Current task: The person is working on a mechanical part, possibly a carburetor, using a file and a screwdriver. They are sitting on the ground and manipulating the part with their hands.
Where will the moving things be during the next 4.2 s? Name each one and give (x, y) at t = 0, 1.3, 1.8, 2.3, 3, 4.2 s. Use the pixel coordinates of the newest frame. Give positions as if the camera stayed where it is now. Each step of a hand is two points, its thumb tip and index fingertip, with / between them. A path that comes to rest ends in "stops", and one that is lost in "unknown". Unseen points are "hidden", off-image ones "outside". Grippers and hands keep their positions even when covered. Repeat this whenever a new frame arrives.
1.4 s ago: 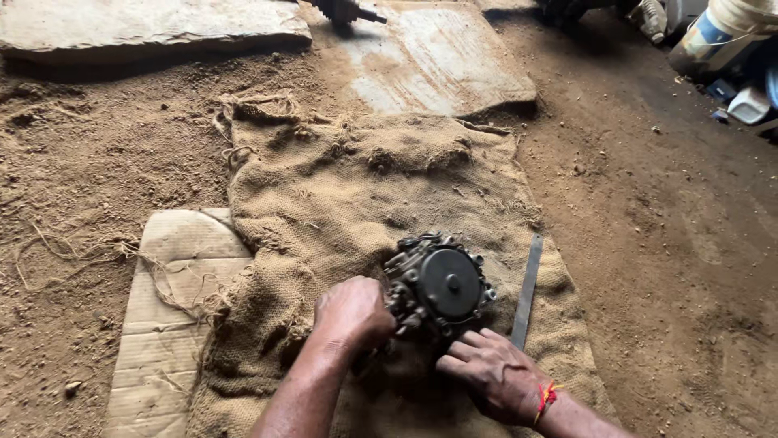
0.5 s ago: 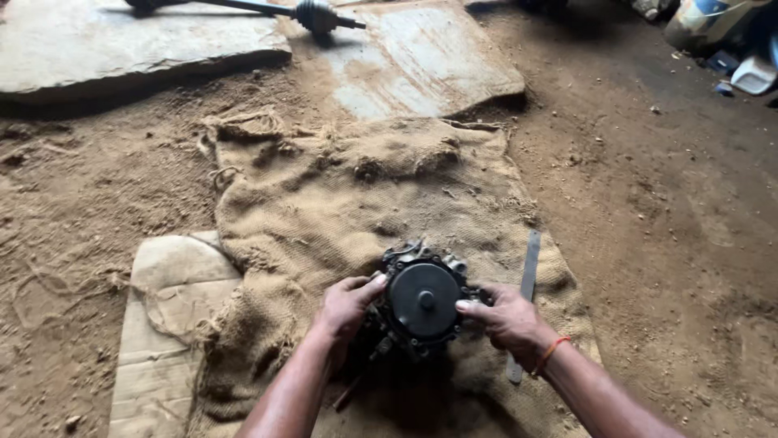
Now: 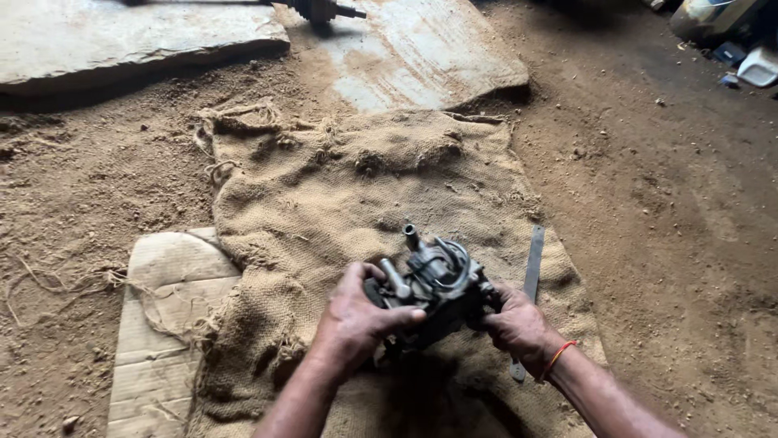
carburetor-like metal part with round black cover: (432, 290) (423, 281) (425, 283) (423, 273) (432, 275) (422, 283)
small dark-handled screwdriver-like tool: hidden (504, 270) (486, 271) (499, 274) (500, 259) (479, 274)
left hand: (425, 318)/(384, 279) (418, 316)/(360, 241) (416, 315)/(354, 241) (424, 311)/(370, 243) (422, 316)/(381, 243) (422, 316)/(381, 246)
right hand: (471, 321)/(464, 301) (516, 265)/(499, 262) (488, 273)/(477, 260) (480, 278)/(472, 260) (496, 258)/(490, 249) (479, 270)/(470, 262)

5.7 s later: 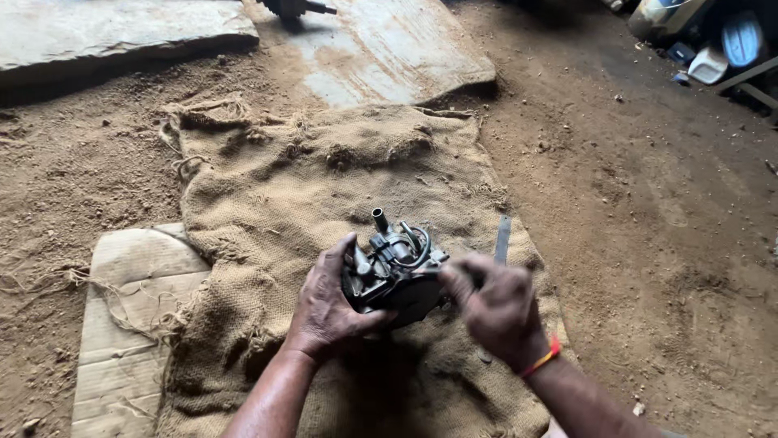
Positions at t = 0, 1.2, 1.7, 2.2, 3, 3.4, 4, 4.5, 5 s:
carburetor-like metal part with round black cover: (395, 275) (407, 275) (398, 279) (396, 271) (391, 260) (382, 259) (364, 253) (376, 262) (375, 260)
small dark-handled screwdriver-like tool: (455, 273) (492, 251) (477, 259) (512, 242) (500, 244) (472, 252) (467, 262) (465, 250) (464, 253)
left hand: (393, 315)/(358, 234) (388, 319)/(375, 244) (380, 318)/(366, 246) (378, 313)/(360, 242) (374, 294)/(350, 229) (361, 279)/(332, 227) (340, 260)/(314, 240) (360, 278)/(332, 227) (353, 271)/(325, 227)
right hand: (457, 262)/(453, 268) (482, 245)/(478, 262) (477, 242)/(470, 250) (496, 237)/(492, 246) (493, 232)/(491, 241) (481, 240)/(476, 243) (466, 257)/(458, 254) (466, 251)/(461, 239) (469, 250)/(461, 251)

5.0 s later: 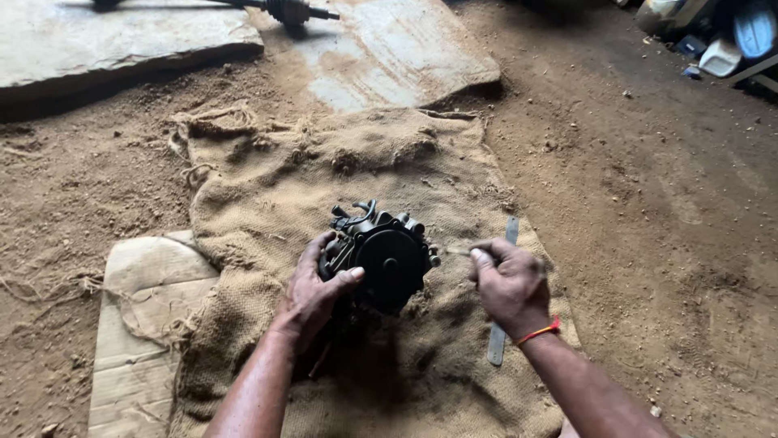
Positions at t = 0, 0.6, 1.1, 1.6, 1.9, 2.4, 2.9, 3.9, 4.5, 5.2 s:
carburetor-like metal part with round black cover: (382, 263) (373, 263) (372, 248) (374, 242) (380, 244) (379, 244) (378, 247) (383, 256) (377, 249) (382, 243)
small dark-handled screwdriver-like tool: (472, 254) (448, 256) (422, 278) (425, 276) (450, 272) (462, 262) (452, 282) (427, 269) (419, 267) (433, 272)
left hand: (360, 274)/(332, 231) (352, 264)/(332, 234) (349, 258)/(318, 240) (348, 246)/(326, 232) (360, 247)/(320, 238) (360, 240)/(332, 232) (362, 240)/(329, 234) (367, 272)/(349, 245) (371, 276)/(340, 240) (382, 274)/(343, 234)
right hand: (477, 251)/(469, 252) (464, 264)/(457, 246) (433, 293)/(419, 280) (435, 294)/(425, 276) (460, 281)/(450, 275) (460, 269)/(447, 269) (454, 275)/(440, 276) (441, 280)/(429, 268) (436, 280)/(423, 266) (445, 284)/(437, 271)

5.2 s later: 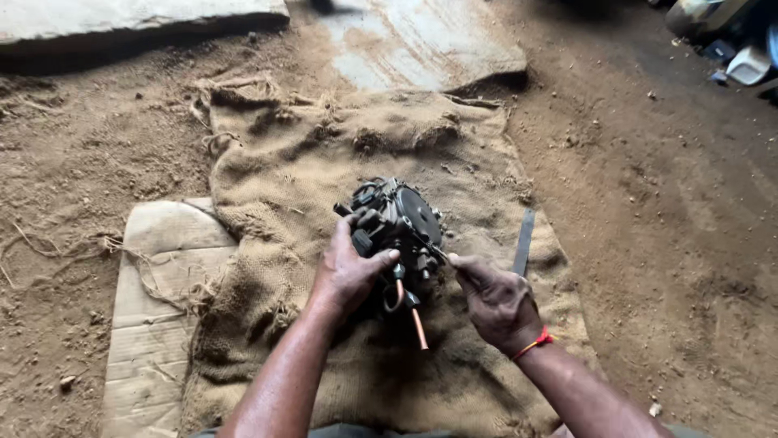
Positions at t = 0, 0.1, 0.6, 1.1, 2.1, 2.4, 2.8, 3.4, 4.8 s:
carburetor-like metal part with round black cover: (397, 229) (397, 233) (393, 230) (388, 236) (398, 235) (396, 230) (394, 235) (393, 235) (423, 272)
small dark-handled screwdriver-like tool: (447, 259) (446, 265) (447, 258) (470, 288) (468, 264) (424, 242) (474, 250) (491, 254) hidden
left hand: (396, 258)/(359, 216) (394, 259)/(359, 219) (388, 259)/(352, 220) (389, 256)/(358, 215) (420, 288)/(363, 210) (420, 286)/(368, 209) (420, 285)/(355, 207) (414, 281)/(354, 214) (406, 307)/(397, 227)
right hand: (458, 272)/(452, 259) (459, 281)/(450, 265) (464, 276)/(451, 261) (481, 289)/(475, 281) (480, 265)/(475, 272) (427, 244)/(431, 251) (479, 252)/(486, 268) (483, 261)/(485, 269) (454, 299)/(455, 314)

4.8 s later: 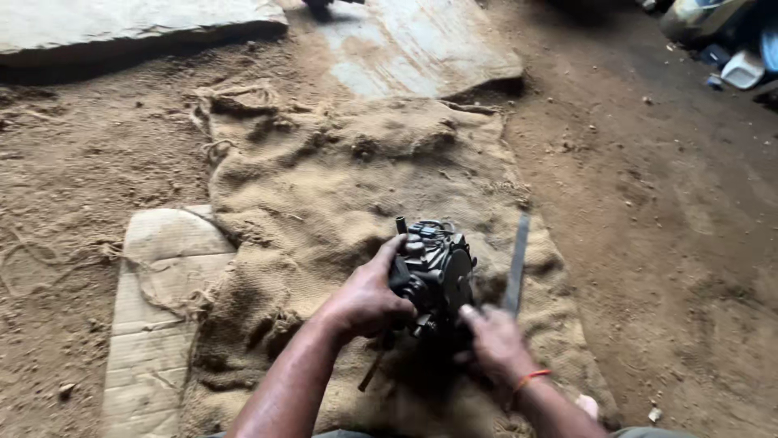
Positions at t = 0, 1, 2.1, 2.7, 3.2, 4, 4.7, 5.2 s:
carburetor-like metal part with round black cover: (433, 275) (404, 273) (363, 290) (363, 287) (378, 284) (381, 276) (384, 271) (417, 269)
small dark-handled screwdriver-like tool: hidden (479, 267) (399, 223) (414, 244) (425, 237) (393, 286) (382, 286) (546, 286)
dark rag: hidden (322, 224) (309, 225) hidden hidden hidden hidden (384, 209)
left hand: (415, 309)/(406, 229) (319, 250)/(318, 224) (310, 251)/(299, 236) (315, 250)/(301, 232) (346, 282)/(354, 275) (345, 278)/(351, 266) (347, 278)/(346, 272) (408, 239)/(414, 186)
right hand: (462, 302)/(462, 316) (474, 262)/(466, 264) (386, 234)/(387, 240) (398, 247)/(401, 246) (413, 234)/(417, 235) (375, 273)/(378, 268) (368, 289)/(372, 288) (527, 287)/(527, 281)

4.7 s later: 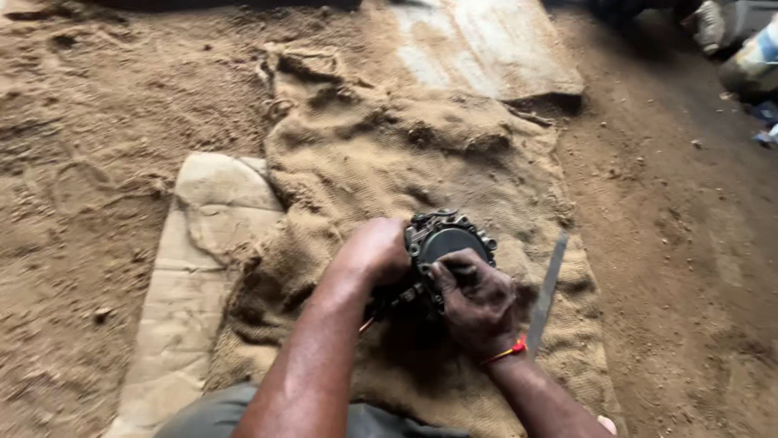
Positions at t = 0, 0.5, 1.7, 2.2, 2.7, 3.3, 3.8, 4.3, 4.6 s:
carburetor-like metal part with round black cover: (445, 255) (502, 258) (498, 274) (498, 259) (496, 269) (490, 267) (494, 274) (487, 266) (478, 261)
small dark-handled screwdriver-like tool: (450, 269) (619, 297) (665, 297) (622, 295) (612, 295) (585, 292) (569, 297) (566, 303) (565, 302)
dark rag: hidden (474, 193) (483, 211) (462, 245) (477, 232) (482, 227) (473, 232) (462, 237) (456, 240)
left hand: (403, 255)/(399, 250) (491, 227)/(510, 176) (498, 235)/(491, 192) (455, 290)/(470, 244) (485, 268)/(494, 216) (479, 272)/(499, 226) (484, 289)/(494, 237) (476, 298)/(489, 248) (464, 253)/(451, 203)
right hand: (436, 269)/(439, 269) (600, 295)/(599, 290) (642, 286)/(638, 290) (606, 290)/(605, 294) (601, 286)/(598, 287) (582, 289)/(578, 284) (566, 296)/(561, 289) (561, 302)/(553, 296) (559, 301)/(554, 294)

